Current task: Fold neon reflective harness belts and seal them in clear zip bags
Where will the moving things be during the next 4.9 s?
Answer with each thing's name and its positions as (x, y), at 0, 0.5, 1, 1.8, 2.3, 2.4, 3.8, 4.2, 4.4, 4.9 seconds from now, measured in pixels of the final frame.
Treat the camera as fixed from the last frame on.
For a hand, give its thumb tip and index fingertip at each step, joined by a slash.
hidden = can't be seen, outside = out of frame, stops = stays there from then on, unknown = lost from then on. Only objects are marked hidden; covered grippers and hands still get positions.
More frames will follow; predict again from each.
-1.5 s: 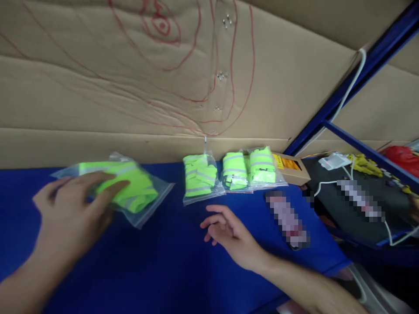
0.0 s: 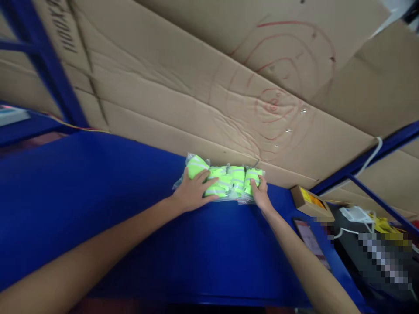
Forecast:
zip bag with neon belt: (218, 181) hidden hidden (117, 156) stops
zip bag with neon belt: (236, 181) (152, 165) (157, 164) (167, 162) (186, 162) stops
neon reflective belt: (254, 181) (173, 164) (176, 161) (182, 157) (179, 159) (179, 159) (209, 164) (209, 164) (226, 182) (262, 220)
right hand: (250, 180)/(255, 175) (156, 172)/(179, 157) (239, 239)/(229, 225) (257, 237)/(252, 234) (259, 238)/(254, 236) (260, 238)/(255, 237) (251, 274)/(262, 282) (252, 271)/(264, 277) (252, 268)/(265, 276) (267, 232)/(268, 206)

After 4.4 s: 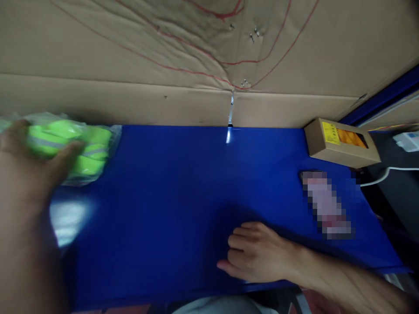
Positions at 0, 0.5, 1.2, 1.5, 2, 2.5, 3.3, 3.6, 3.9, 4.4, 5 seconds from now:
zip bag with neon belt: outside outside outside outside outside (1, 162) (6, 159) stops
zip bag with neon belt: (34, 147) (34, 147) (34, 147) (34, 147) (43, 135) (89, 140) (141, 147) (141, 147) (108, 141) (47, 145) (47, 145)
neon reflective belt: (113, 173) (218, 216) (220, 193) (226, 184) (235, 176) (237, 177) (219, 174) (218, 171) (220, 172) (224, 170) (217, 165)
neon reflective belt: (93, 154) (93, 154) (88, 144) (182, 162) (200, 168) (200, 168) (186, 163) (185, 161) (153, 145) (91, 150) (91, 150)
right hand: (218, 263)/(241, 263) (234, 225)/(245, 178) (234, 218)/(236, 181) (228, 217)/(248, 170) (238, 207)/(249, 170) (239, 203)/(247, 169) (233, 215)/(230, 182) (247, 198)/(240, 195) (235, 210)/(231, 202) (241, 200)/(236, 199) (228, 205)/(224, 197)

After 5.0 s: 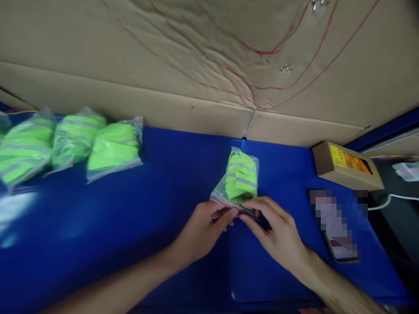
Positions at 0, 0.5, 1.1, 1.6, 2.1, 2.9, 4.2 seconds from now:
neon reflective belt: (241, 177) (239, 183) (250, 193) (246, 193) (244, 187) (245, 198) (218, 209)
left hand: (240, 211)/(241, 216) (242, 220)/(248, 223) (246, 234)/(251, 240) (239, 233)/(247, 230) (226, 205)/(233, 190) (228, 195)/(225, 174) (162, 144)/(172, 141)
right hand: (245, 217)/(242, 208) (254, 220)/(248, 216) (283, 200)/(284, 199) (256, 220)/(260, 192) (267, 208)/(262, 189) (259, 211)/(255, 186) (241, 201)/(245, 181)

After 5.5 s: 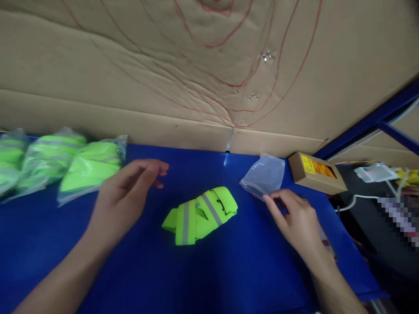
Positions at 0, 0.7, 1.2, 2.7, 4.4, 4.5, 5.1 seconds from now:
neon reflective belt: (200, 215) (200, 215) (200, 217) (195, 161) stops
neon reflective belt: (93, 167) (93, 167) (102, 159) (193, 208) (193, 226) (201, 225) (214, 216)
left hand: (158, 166)/(165, 169) (103, 175)/(102, 173) (121, 170)/(122, 171) (220, 222)/(226, 215) (225, 254)/(224, 252) (193, 216)/(191, 216) (200, 217)/(202, 196)
right hand: (267, 199)/(270, 202) (257, 202)/(259, 193) (225, 240)/(210, 226) (219, 237)/(219, 237) (220, 229)/(224, 231) (217, 231)/(225, 232) (233, 218)/(235, 216)

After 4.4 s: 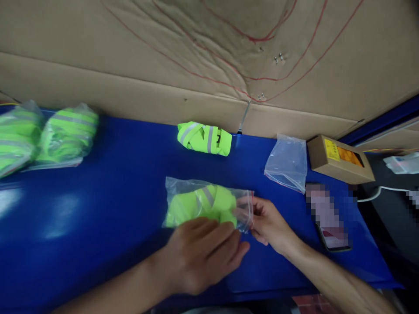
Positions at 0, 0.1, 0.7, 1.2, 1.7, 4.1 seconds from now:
neon reflective belt: (202, 206) (209, 205) (223, 197) (225, 199) (228, 203) (260, 154)
left hand: (235, 235)/(234, 233) (202, 196)/(199, 196) (209, 197)/(211, 177) (210, 200)/(203, 181) (213, 207)/(212, 190) (67, 128)/(64, 131)
right hand: (229, 211)/(233, 212) (227, 213)/(233, 213) (244, 201)/(244, 198) (240, 206)/(260, 206) (239, 217)/(242, 204) (263, 165)/(269, 163)

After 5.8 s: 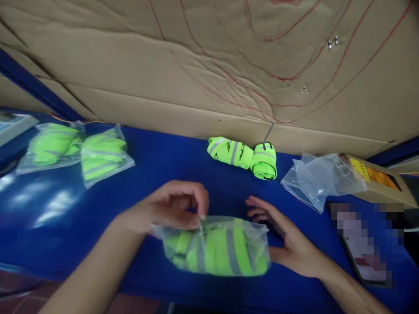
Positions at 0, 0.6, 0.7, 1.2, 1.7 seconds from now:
zip bag with neon belt: (216, 247) (252, 202) (259, 192) (257, 196) (246, 211)
left hand: (200, 223)/(195, 217) (222, 198)/(225, 172) (224, 190)/(226, 186) (228, 201)/(226, 201) (236, 222)/(228, 218)
right hand: (257, 250)/(252, 202) (281, 196)/(276, 207) (286, 191)/(279, 198) (282, 193)/(276, 198) (290, 202)/(290, 211)

